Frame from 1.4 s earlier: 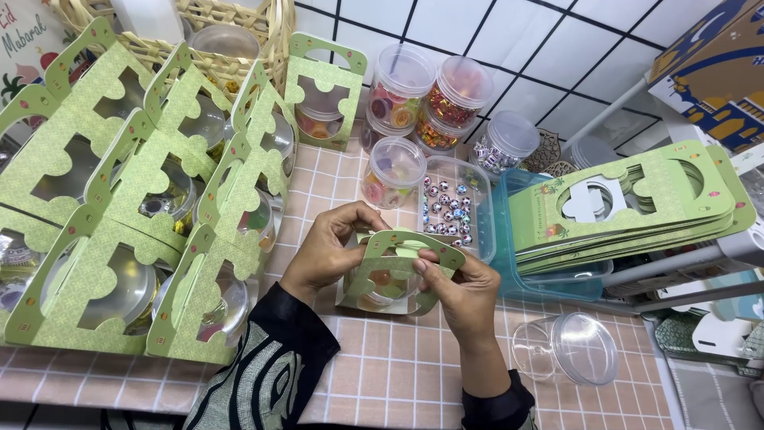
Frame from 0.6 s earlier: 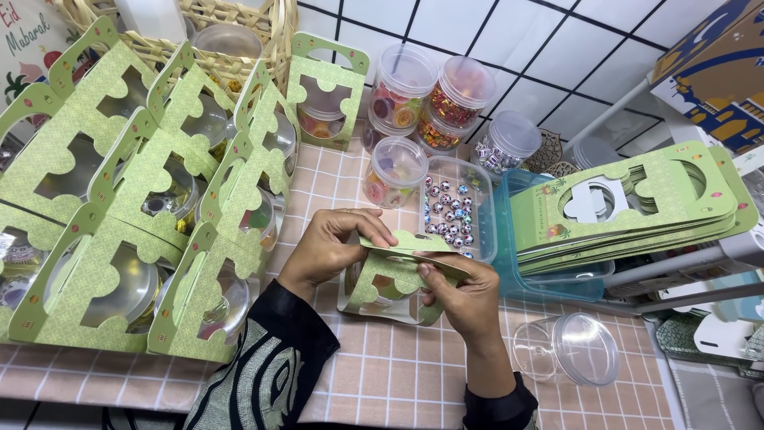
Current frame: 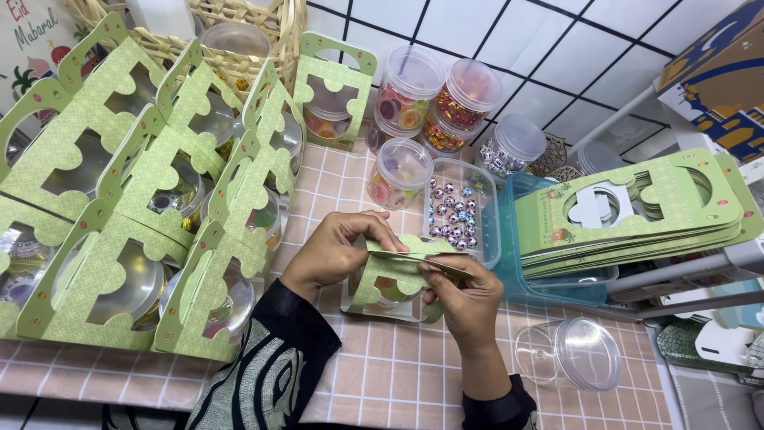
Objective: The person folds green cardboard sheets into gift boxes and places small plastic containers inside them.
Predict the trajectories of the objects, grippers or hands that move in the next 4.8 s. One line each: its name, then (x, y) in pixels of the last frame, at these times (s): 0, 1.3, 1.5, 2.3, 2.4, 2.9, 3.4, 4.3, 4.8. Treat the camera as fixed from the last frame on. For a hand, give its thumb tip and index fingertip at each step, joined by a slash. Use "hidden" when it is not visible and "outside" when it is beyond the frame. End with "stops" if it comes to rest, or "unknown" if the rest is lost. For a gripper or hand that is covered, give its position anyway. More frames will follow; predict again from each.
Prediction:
green gift box with a candy jar inside: (398, 279) (397, 278) (397, 278) (395, 278) (395, 277) (381, 236) (383, 218) (384, 214) (398, 234)
left hand: (394, 257)/(393, 255) (404, 261)/(387, 251) (404, 261)/(387, 253) (406, 258)/(402, 252) (407, 259)/(401, 255) (362, 201)/(373, 209) (377, 206)/(383, 199) (363, 197)/(355, 171) (375, 203)/(363, 219)
right hand: (422, 267)/(427, 261) (413, 256)/(435, 246) (411, 255)/(434, 247) (414, 256)/(424, 255) (415, 258)/(425, 256) (456, 243)/(467, 216) (365, 280)/(398, 223) (411, 253)/(419, 222) (447, 247)/(435, 231)

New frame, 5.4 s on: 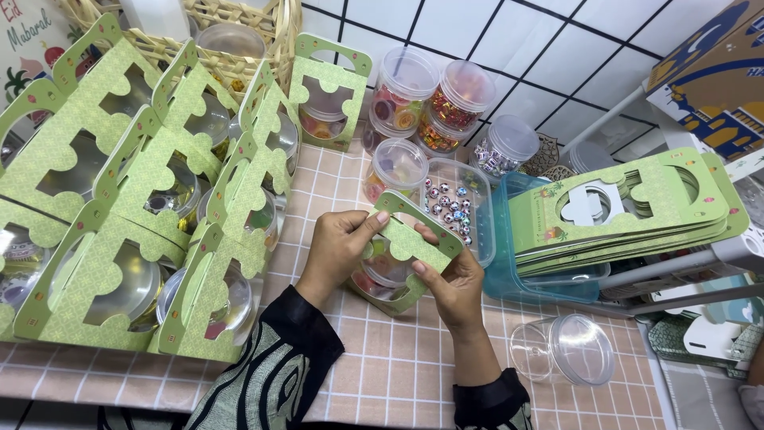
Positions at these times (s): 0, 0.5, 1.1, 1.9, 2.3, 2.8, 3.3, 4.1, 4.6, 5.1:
green gift box with a candy jar inside: (400, 252) (397, 263) (400, 265) (396, 268) (394, 267) (399, 264) stops
left hand: (381, 214)/(379, 240) (396, 232)/(390, 227) (400, 238)/(396, 229) (402, 244)/(399, 217) (397, 243)/(399, 225) (390, 211)/(395, 219) (395, 221)/(394, 206) (391, 217)/(393, 212) (394, 221)/(396, 216) (389, 214)/(393, 208)
right hand: (411, 265)/(424, 237) (414, 265)/(426, 247) (411, 277)/(421, 253) (406, 276)/(415, 253) (404, 277)/(410, 252) (454, 249)/(446, 251) (453, 249)/(459, 236) (455, 252)/(455, 247) (453, 251)/(453, 246) (444, 251)/(443, 253)

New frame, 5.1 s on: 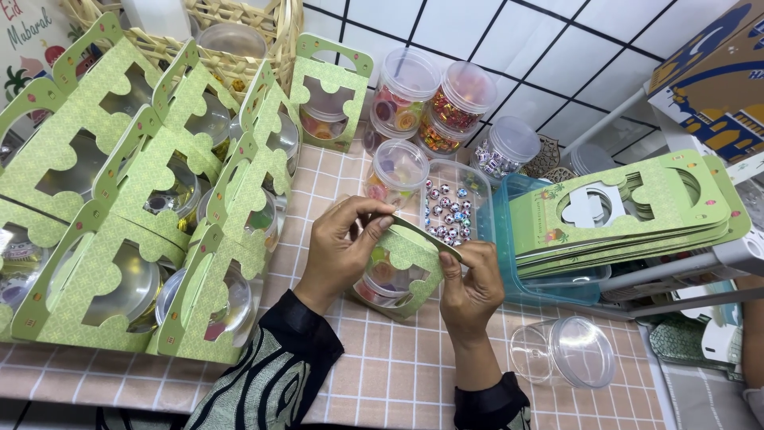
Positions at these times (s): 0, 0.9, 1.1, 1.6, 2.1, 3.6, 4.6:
green gift box with a candy jar inside: (401, 265) (348, 193) (339, 182) (335, 179) (330, 158) (332, 164) (332, 164)
clear lidded jar of colorful jellies: (396, 173) (396, 173) (396, 173) (396, 173) (396, 173) (387, 260) (383, 295)
left hand: (390, 216)/(393, 210) (329, 188)/(333, 183) (328, 183)/(329, 174) (324, 183)/(320, 170) (314, 186)/(314, 164) (341, 189)/(332, 168) (340, 188)/(331, 175)
right hand: (445, 253)/(443, 254) (343, 293)/(341, 264) (337, 291)/(347, 247) (331, 282)/(333, 250) (336, 258)/(343, 217) (382, 306)/(389, 237) (399, 182)/(406, 148)

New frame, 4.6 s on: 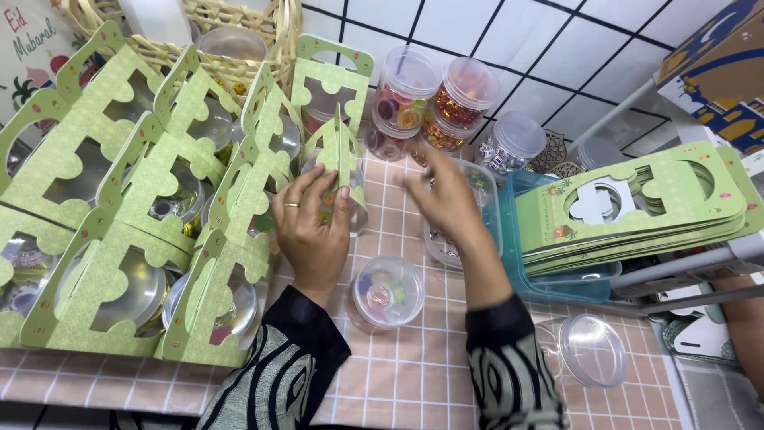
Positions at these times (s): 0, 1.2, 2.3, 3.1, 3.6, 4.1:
green gift box with a candy jar inside: (333, 165) (335, 164) (333, 161) (332, 161) (333, 159) (335, 140)
clear lidded jar of colorful jellies: (406, 87) (394, 206) (395, 236) stops
clear jar of sweets with a frosted lid: (392, 136) (392, 136) (390, 122) (392, 181) stops
left hand: (342, 189)/(332, 176) (339, 189)/(334, 179) (341, 187)/(338, 179) (339, 188)/(337, 179) (339, 188)/(338, 179) (328, 197)/(310, 167)
right hand: (402, 181)/(409, 147) (385, 229)/(396, 176) (380, 141)/(401, 112) (389, 199)/(396, 156) (348, 145)/(328, 140) (356, 95)/(349, 91)

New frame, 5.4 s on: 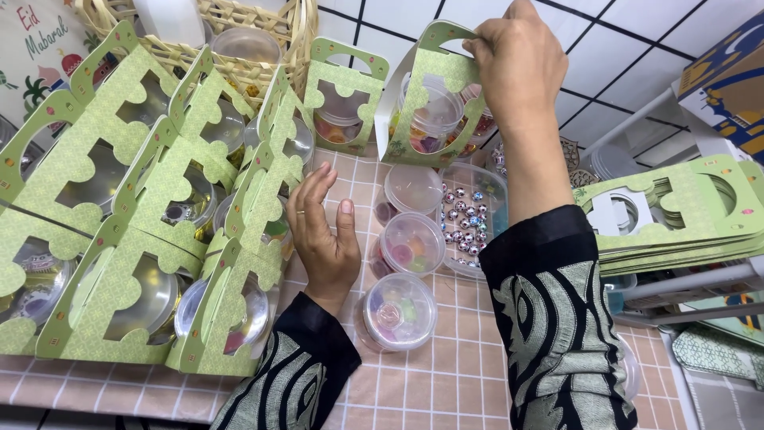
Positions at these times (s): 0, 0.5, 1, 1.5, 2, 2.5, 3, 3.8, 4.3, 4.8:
green gift box with a candy jar inside: (432, 99) (425, 98) (423, 93) (405, 113) (408, 115) (408, 116) (411, 116) stops
clear lidded jar of colorful jellies: (409, 246) (409, 246) (409, 246) (409, 246) (409, 246) (409, 246) (409, 246) (409, 246) (409, 246) (407, 229)
left hand: (343, 203)/(334, 177) (344, 202)/(337, 177) (355, 207)/(348, 181) (366, 208)/(365, 186) (366, 208)/(365, 186) (367, 209)/(364, 188) (365, 207)/(363, 185) (366, 211)/(369, 201) (390, 221)/(384, 205) (400, 237)/(388, 198)
right hand: (469, 40)/(478, 45) (457, 38)/(466, 41) (460, 31)/(464, 28) (431, 69)/(441, 80) (444, 76)/(444, 79) (460, 86)/(449, 89) (453, 81)/(456, 52) (427, 251)/(426, 241) (420, 276)/(416, 255) (418, 255)/(419, 237)

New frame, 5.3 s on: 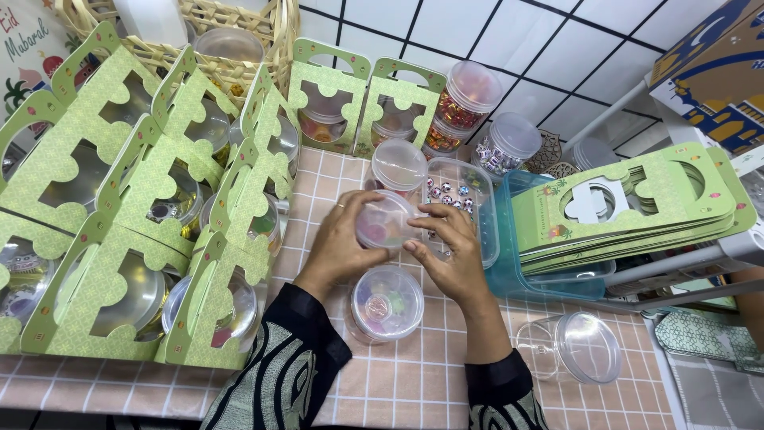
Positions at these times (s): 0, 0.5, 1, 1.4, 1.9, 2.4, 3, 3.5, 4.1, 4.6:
clear lidded jar of colorful jellies: (386, 305) (385, 303) (397, 245) (397, 228) (394, 221) (401, 225) stops
clear lidded jar of colorful jellies: (384, 222) (342, 189) (333, 168) (330, 161) (332, 160) stops
green die-cut cardboard sheet: (623, 196) (623, 196) (623, 196) (623, 196) (623, 196) (623, 196) (617, 189) (559, 175) (563, 185) (378, 200)
left hand: (387, 260)/(381, 199) (365, 212)/(337, 177) (345, 207)/(349, 188) (345, 212)/(331, 178) (341, 208)/(333, 178) (364, 211)/(353, 189) (397, 232)/(381, 202) (396, 230)/(381, 202) (397, 230)/(383, 201) (417, 262)/(392, 222)
right hand: (406, 245)/(410, 225) (396, 359)/(369, 282) (393, 276)/(394, 226) (389, 253)/(399, 211) (391, 246)/(414, 203) (475, 211)/(509, 196) (553, 222)/(613, 222) (522, 216)/(527, 214) (525, 215)/(526, 208) (389, 256)/(397, 240)

